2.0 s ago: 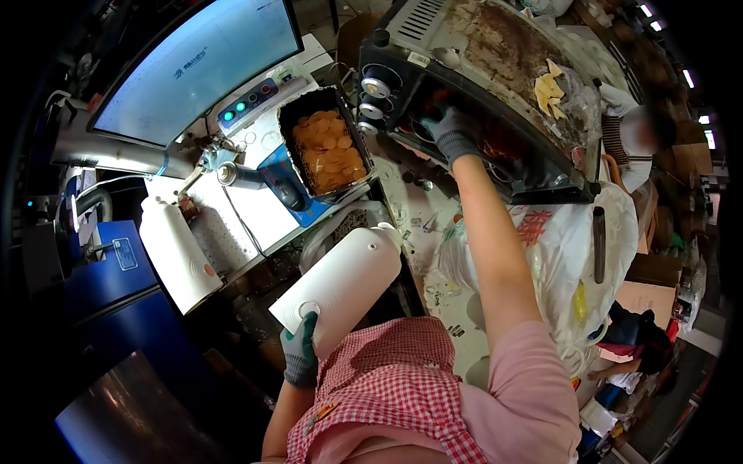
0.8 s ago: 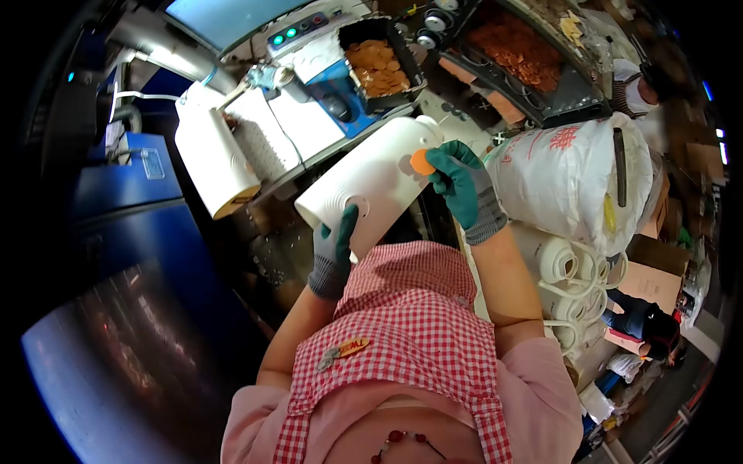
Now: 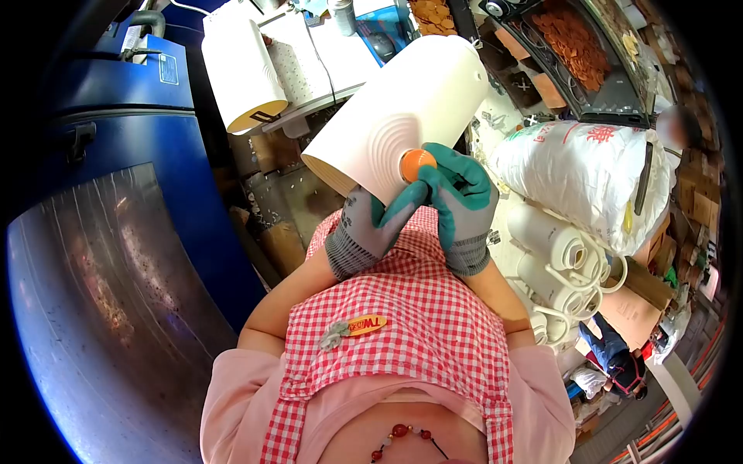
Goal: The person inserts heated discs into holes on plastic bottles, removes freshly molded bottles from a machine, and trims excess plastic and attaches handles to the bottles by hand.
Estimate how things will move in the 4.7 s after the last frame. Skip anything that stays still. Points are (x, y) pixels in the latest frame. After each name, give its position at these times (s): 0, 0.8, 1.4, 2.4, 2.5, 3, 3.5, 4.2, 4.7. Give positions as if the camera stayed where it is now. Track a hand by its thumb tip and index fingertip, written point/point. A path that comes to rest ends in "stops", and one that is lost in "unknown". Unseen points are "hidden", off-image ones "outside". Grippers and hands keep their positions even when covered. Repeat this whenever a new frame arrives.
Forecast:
white plastic bottle shell: (397, 116) (420, 110) (430, 149) (413, 164) (439, 159) (455, 140) (502, 170) (495, 182) (466, 179)
orange disc: (416, 166) (432, 167) (430, 183) (409, 194) (396, 194) (428, 188) (483, 225) (460, 246) (453, 231)
yellow-handled trimming knife: (628, 218) (628, 218) (628, 218) (628, 218) (628, 218) (624, 203) (603, 222) (518, 281) (504, 263)
left hand: (412, 205)/(406, 175) (414, 193)/(416, 174) (404, 194)/(408, 183) (393, 201)/(383, 204) (391, 194)/(386, 193) (423, 187)/(425, 181) (475, 233)/(477, 227) (448, 256)/(463, 253) (453, 236)/(444, 227)
right hand: (425, 172)/(432, 149) (449, 180)/(456, 176) (452, 190)/(449, 173) (423, 209)/(430, 180) (407, 206)/(427, 187) (625, 205)/(630, 198) (664, 233)/(670, 225) (503, 277)/(506, 255) (505, 266)/(499, 240)

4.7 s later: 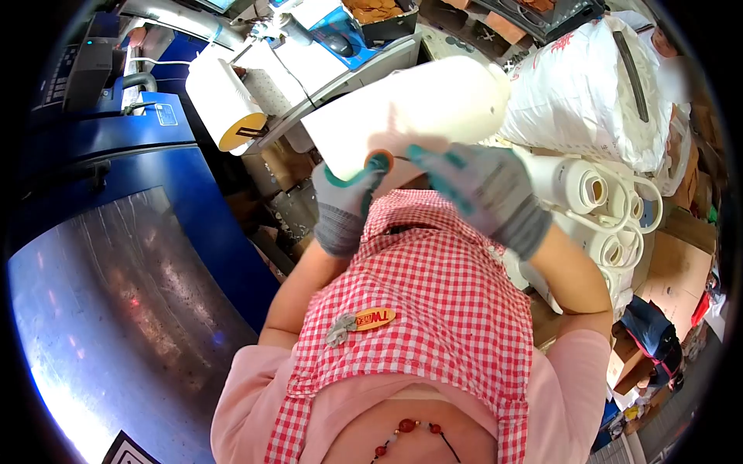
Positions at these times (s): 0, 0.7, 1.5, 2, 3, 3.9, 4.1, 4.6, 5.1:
white plastic bottle shell: (406, 119) (418, 114) (339, 117) (350, 94) (199, 93) (221, 100) stops
white plastic bottle shell: (225, 102) (225, 102) (225, 102) (225, 102) (290, 212) (283, 211) (286, 214) (287, 212) (300, 198)
orange disc: (380, 161) (349, 179) (362, 182) hidden hidden hidden hidden hidden hidden
yellow-handled trimming knife: (427, 169) (628, 115) stops
white plastic sprue offcut: hidden hidden hidden hidden (237, 166) (239, 170) (241, 173) (245, 171) (262, 138)
left hand: (377, 164)/(372, 161) (325, 179)/(334, 163) (297, 170)/(305, 154) (221, 174)/(206, 173) (297, 267)/(297, 261) (288, 260)/(290, 257) (293, 263)/(296, 262) (292, 262)/(293, 261) (298, 253)/(284, 240)
right hand: (451, 183)/(423, 152) (574, 42)/(571, 19) (426, 79)/(448, 35) (402, 140)/(404, 132) (230, 100)/(221, 80) (272, 109)/(262, 86) (267, 112)/(262, 87) (258, 113)/(254, 88) (295, 130)/(318, 113)

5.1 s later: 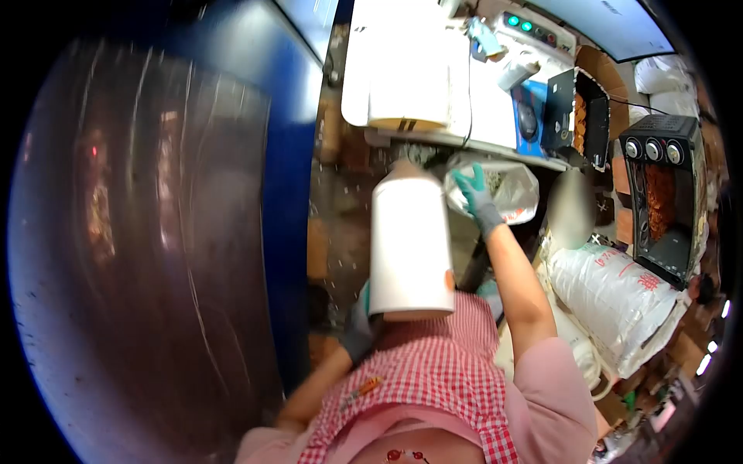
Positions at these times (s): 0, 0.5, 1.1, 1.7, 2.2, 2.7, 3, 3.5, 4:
white plastic bottle shell: (411, 244) (502, 255) (591, 255) (607, 256) (605, 252) (617, 258) (627, 265) (548, 271) (573, 307)
dark metal bar: (658, 318) (658, 318) (658, 318) (685, 363) (634, 282) (675, 316) (662, 319) stops
white plastic sprue offcut: (432, 156) (527, 171) (586, 251) (609, 255) (608, 251) (608, 248) (607, 246) (552, 225) hidden
left hand: (386, 307)/(375, 282) (467, 231)/(454, 177) (598, 277)/(614, 239) (613, 271)/(629, 247) (616, 269)/(629, 247) (621, 276)/(635, 247) (608, 303)/(622, 264) (527, 306)/(537, 280) (561, 325)/(590, 287)
right hand: (458, 174)/(473, 167) (559, 247)/(532, 220) (666, 331)/(672, 329) unknown

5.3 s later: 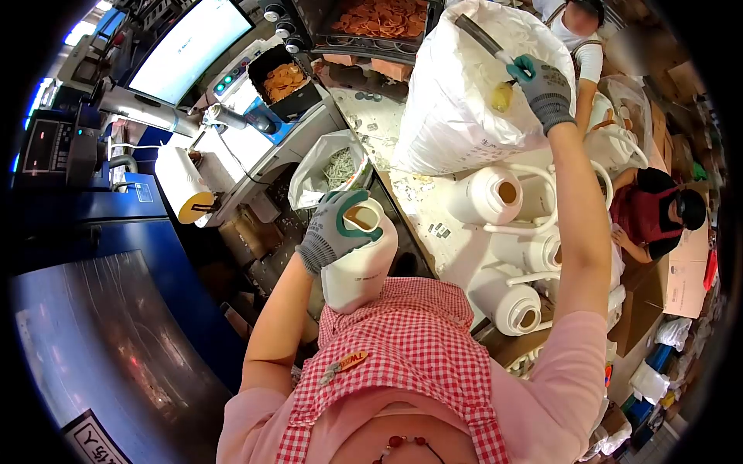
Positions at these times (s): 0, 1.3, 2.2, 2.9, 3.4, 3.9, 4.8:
white plastic bottle shell: (360, 255) (345, 284) (343, 294) (378, 391) (276, 349) (393, 391) (472, 440)
left hand: (375, 232)/(364, 194) (325, 246)/(328, 225) (351, 265)/(365, 254) (191, 226)/(170, 217) (74, 213)/(75, 223) (417, 309)/(422, 279) (509, 388)/(510, 387)
right hand: (511, 66)/(520, 65) (325, 270)/(335, 239) (329, 296)/(349, 274) (406, 404)/(437, 387) (288, 358)/(292, 340) (373, 396)/(401, 388) (463, 444)/(486, 444)

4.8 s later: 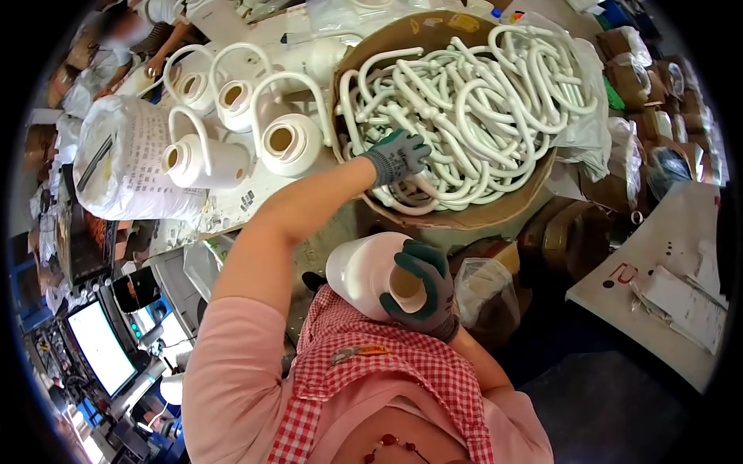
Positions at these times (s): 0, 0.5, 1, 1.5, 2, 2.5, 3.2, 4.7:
white plastic bottle shell: (377, 276) (398, 285) (403, 308) (260, 375) (187, 426) (172, 402) (162, 381) (255, 168)
white U-shaped plastic handle: (409, 145) (443, 149) (356, 88) (159, 297) (135, 356) (132, 354) (132, 347) (247, 108)
left hand: (404, 167)/(409, 163) (437, 186)/(444, 166) (347, 131)/(351, 136) (171, 322)/(191, 328) (151, 372)/(165, 381) (170, 418)/(171, 416) (163, 395)/(162, 395) (165, 453)/outside
right hand: (388, 290)/(402, 255) (421, 299)/(446, 266) (474, 330)/(504, 271) (288, 385)/(272, 355) (226, 451)/(181, 439) (146, 354)/(143, 342) (161, 356)/(137, 336) (246, 149)/(262, 132)

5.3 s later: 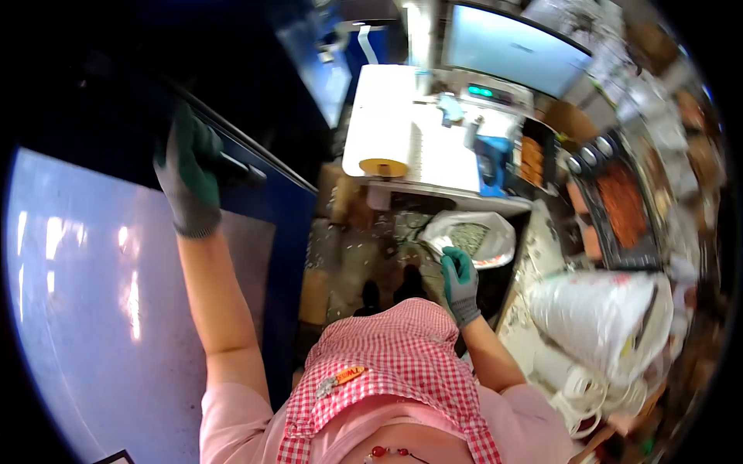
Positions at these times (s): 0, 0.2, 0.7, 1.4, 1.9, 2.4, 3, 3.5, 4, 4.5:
white plastic bottle shell: hidden hidden (52, 293) (67, 281) (54, 294) (103, 243) (468, 193) (504, 259) (496, 254) (540, 246)
blue sliding machine door with window: (116, 302) (109, 413) outside outside outside outside (120, 258) (165, 131) (187, 151) (187, 151)
left hand: (185, 111)/(192, 139) (135, 272)/(157, 292) outside (152, 452)/(152, 449) outside outside (199, 99)/(215, 102) (269, 5)/outside (435, 192)/(448, 164) (475, 194)/(488, 212)
right hand: (445, 262)/(445, 254) (349, 223)/(348, 223) (82, 266)/(84, 265) (71, 225)/(71, 222) (66, 249)/(71, 245) (136, 153)/(137, 129) (561, 222)/(574, 225) (564, 330)/(576, 343) (566, 348)/(587, 330) (604, 265)/(600, 246)

